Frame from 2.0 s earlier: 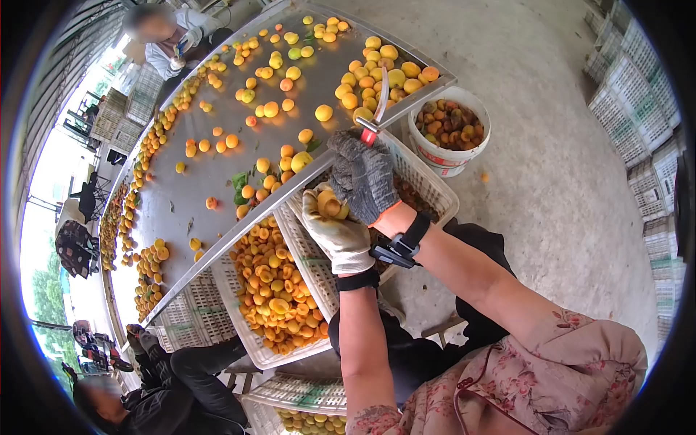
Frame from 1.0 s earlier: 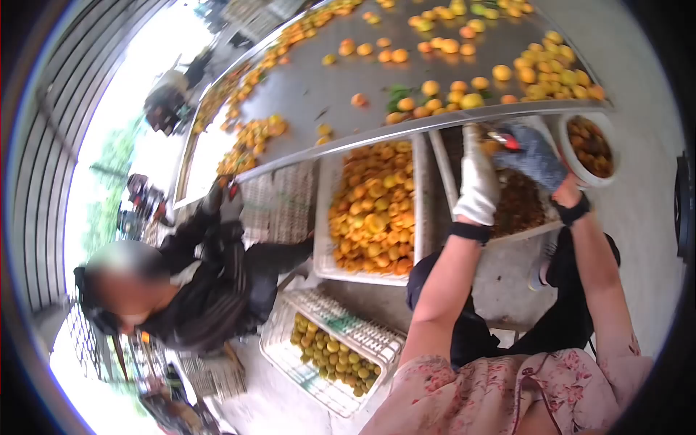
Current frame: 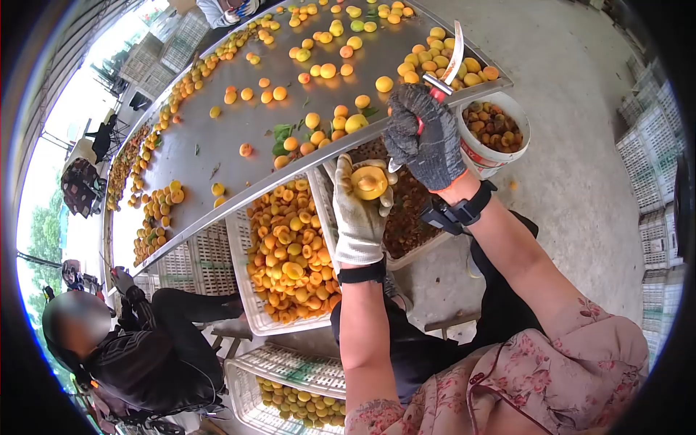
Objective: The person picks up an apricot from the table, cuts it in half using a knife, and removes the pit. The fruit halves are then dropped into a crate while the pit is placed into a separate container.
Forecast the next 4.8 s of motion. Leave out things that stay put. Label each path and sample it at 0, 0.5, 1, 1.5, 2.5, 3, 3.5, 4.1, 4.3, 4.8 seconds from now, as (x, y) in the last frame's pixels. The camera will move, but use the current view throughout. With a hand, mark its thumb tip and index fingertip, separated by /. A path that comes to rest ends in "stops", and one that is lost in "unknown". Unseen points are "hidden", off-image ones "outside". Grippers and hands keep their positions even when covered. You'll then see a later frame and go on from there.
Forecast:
red-handled curved knife: (439, 87) (409, 117) (401, 127) (388, 140) (413, 119) (406, 126) (435, 99) (392, 144) (415, 126) (459, 83)
apricot half: (369, 183) (373, 185) (377, 188) (380, 189) (387, 185) (385, 187) (399, 181) (377, 171) hidden hidden
left hand: (340, 160)/(378, 165) (342, 158)/(361, 158) (354, 162)/(370, 163) (353, 157)/(375, 159) (364, 158)/(385, 152) (362, 160)/(377, 157) (377, 156)/(390, 162) (347, 154)/(369, 158) (309, 178)/(295, 178) (359, 115)/(352, 113)
right hand: (407, 94)/(410, 113) (406, 123)/(376, 117) (360, 149)/(359, 143) (356, 152)/(354, 141) (389, 131)/(380, 123) (373, 136)/(371, 126) (414, 104)/(407, 109) (391, 153)/(398, 147) (410, 140)/(412, 126) (457, 89)/(450, 91)

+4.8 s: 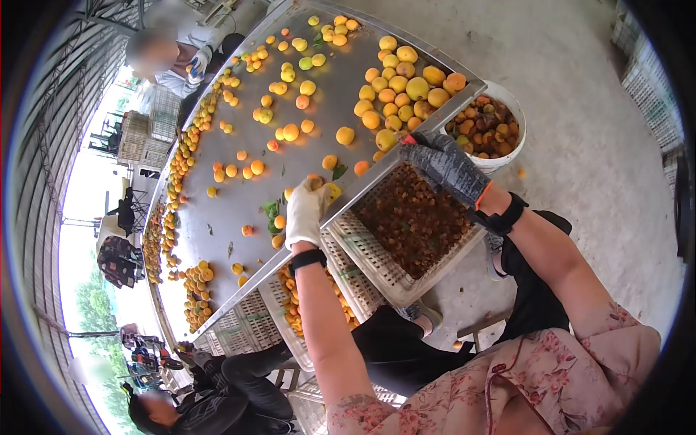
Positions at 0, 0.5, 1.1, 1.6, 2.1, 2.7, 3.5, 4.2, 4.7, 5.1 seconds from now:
red-handled curved knife: (407, 140) (360, 166) (357, 224) (347, 234) (346, 227) (354, 228) (351, 254) (353, 244) (363, 254) (375, 204)
large yellow apricot: (329, 192) (335, 182) (325, 216) (324, 223) (320, 221) (333, 219) (327, 241) (329, 239) (307, 246) (362, 229)
left hand: (325, 188)/(320, 184) (335, 190)/(320, 169) (323, 233)/(314, 208) (320, 238)/(315, 214) (303, 229)/(315, 204) (313, 232)/(321, 213) (310, 252)/(307, 229) (309, 249)/(314, 227) (286, 255)/(305, 233) (364, 236)/(354, 225)
right hand: (405, 153)/(400, 154) (375, 175)/(369, 173) (373, 230)/(364, 216) (359, 243)/(357, 228) (354, 234)/(354, 226) (357, 235)/(360, 234) (357, 258)/(354, 257) (360, 255)/(360, 243) (369, 267)/(368, 252) (364, 219)/(371, 220)

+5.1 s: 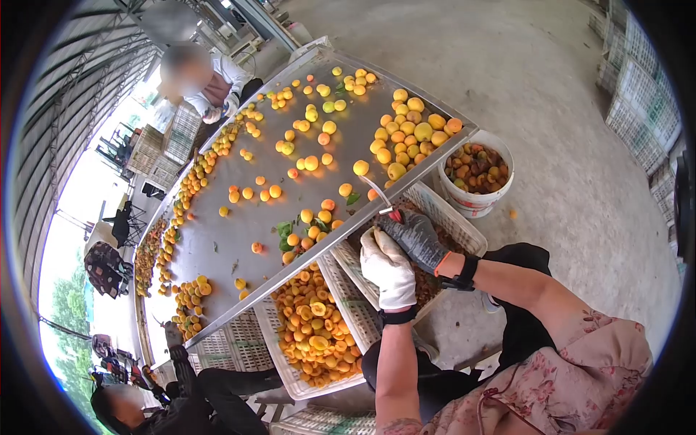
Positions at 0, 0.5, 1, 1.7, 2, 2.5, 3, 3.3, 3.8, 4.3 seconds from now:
red-handled curved knife: (389, 211) (372, 225) (389, 186) (331, 244) (327, 248) (265, 248) (377, 202) (397, 188) (385, 202) (379, 208)
large yellow apricot: (377, 232) (380, 240) (365, 257) (337, 283) (335, 288) (320, 296) (365, 272) (373, 260) (373, 266) (374, 267)
yellow apricot half: hidden hidden (395, 220) (340, 270) (340, 277) hidden hidden hidden hidden hidden
left hand: (381, 233)/(371, 227) (370, 237)/(384, 224) (342, 251)/(375, 245) (346, 278)/(348, 274) (338, 286)/(339, 282) (295, 295)/(316, 281) (336, 264)/(360, 256) (349, 253)/(377, 248) (347, 251)/(364, 240) (344, 248)/(360, 246)
right hand: (381, 220)/(385, 228) (372, 235)/(377, 225) (391, 197)/(380, 197) (332, 257)/(331, 253) (327, 258)/(324, 256) (267, 262)/(263, 261) (356, 214)/(352, 215) (375, 197)/(369, 201) (363, 211)/(357, 211) (373, 211)/(361, 210)

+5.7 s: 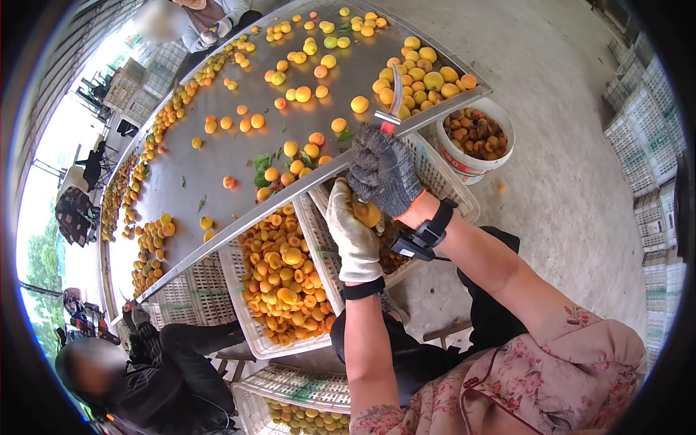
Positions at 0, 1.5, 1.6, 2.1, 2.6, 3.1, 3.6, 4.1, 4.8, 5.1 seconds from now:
red-handled curved knife: (389, 121) (454, 58) (456, 55) (379, 45) (330, 112) (308, 125) (306, 136) (352, 194) (365, 196) (364, 205)
bunch of whole apricots: (398, 87) (398, 87) (398, 87) (406, 92) (337, 141) (313, 150) (335, 134) stops
small orange apricot: hidden hidden hidden hidden hidden hidden (303, 162) (314, 191) (325, 185) (324, 189)
left hand: (336, 183)/(353, 177) (373, 166)/(387, 161) (371, 165)/(383, 160) (354, 156)/(365, 150) (336, 156)/(348, 150) (308, 175)/(315, 165) (286, 194)/(292, 182) (306, 211)/(299, 177) (330, 194)/(319, 180) (328, 198)/(316, 183)
right hand: (369, 132)/(366, 141) (458, 77)/(468, 74) (458, 72)/(468, 70) (385, 56)/(392, 52) (337, 116)/(342, 112) (318, 131)/(323, 124) (308, 163)/(303, 147) (370, 213)/(365, 192) (377, 205)/(372, 199) (378, 216)/(374, 205)

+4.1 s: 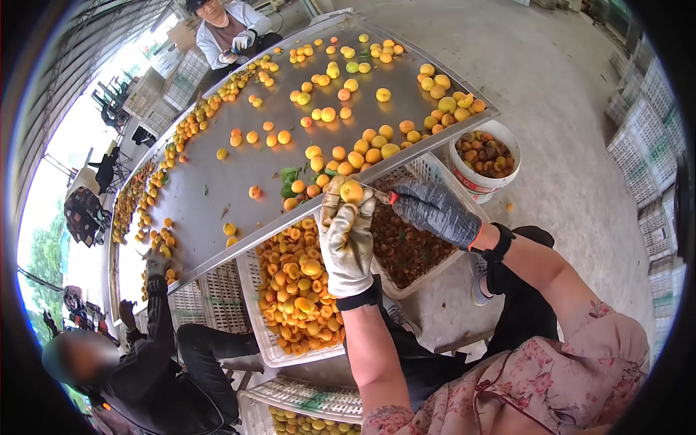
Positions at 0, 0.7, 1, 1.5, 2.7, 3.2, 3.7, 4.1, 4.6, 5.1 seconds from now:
red-handled curved knife: (384, 197) (393, 200) (393, 207) (388, 207) (389, 200) (415, 175) (407, 174) (426, 141) (429, 124) (437, 135)
small orange apricot: (351, 192) (360, 189) (358, 193) (364, 191) (372, 192) (395, 190) (404, 191) (387, 196) (403, 201) (412, 194)
left hand: (345, 209)/(338, 181) (365, 196)/(354, 184) (362, 200)/(352, 187) (364, 197)/(358, 189) (360, 192)/(376, 191) (389, 191)/(381, 182) (387, 185)/(397, 179) (370, 191)/(393, 184) (386, 194)/(403, 197) (393, 186)/(410, 174)
right hand: (399, 212)/(394, 196) (404, 207)/(398, 203) (405, 217)/(401, 208) (397, 217)/(396, 213) (395, 210)/(394, 205) (416, 189)/(409, 185) (404, 180)/(413, 179) (420, 153)/(412, 157) (415, 132)/(409, 134) (422, 141)/(419, 138)

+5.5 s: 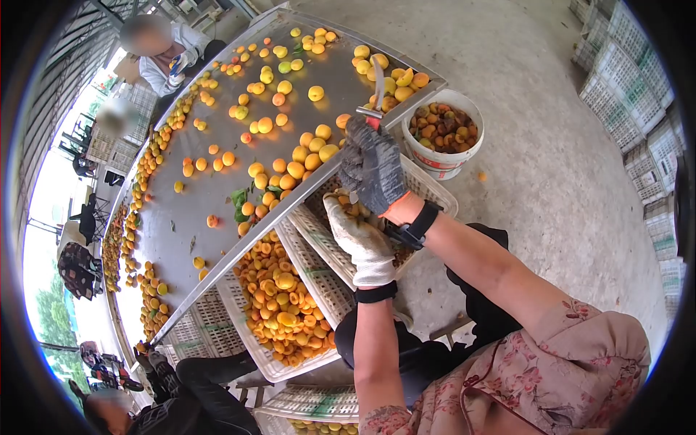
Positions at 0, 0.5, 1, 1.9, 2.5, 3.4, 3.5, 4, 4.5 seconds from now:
red-handled curved knife: (371, 116) (376, 115) (370, 122) (335, 153) (332, 184) (333, 203) (340, 214) (292, 160) (287, 210)
small orange apricot: (349, 203) (348, 200) (341, 203) (327, 210) (339, 222) (326, 242) hidden hidden hidden
left hand: (329, 201)/(347, 190) (342, 202)/(350, 193) (345, 203)/(331, 192) (297, 204)/(337, 200) (317, 199)/(338, 206) (309, 229)/(322, 225) (285, 254)/(288, 251) (280, 250)/(269, 247) (269, 239)/(267, 214)
right hand: (354, 126)/(345, 127) (360, 122)/(363, 135) (355, 127)/(357, 129) (330, 180)/(328, 166) (334, 203)/(335, 185) (338, 222)/(347, 216) (346, 224)/(356, 214) (303, 159)/(304, 155) (294, 239)/(280, 203)

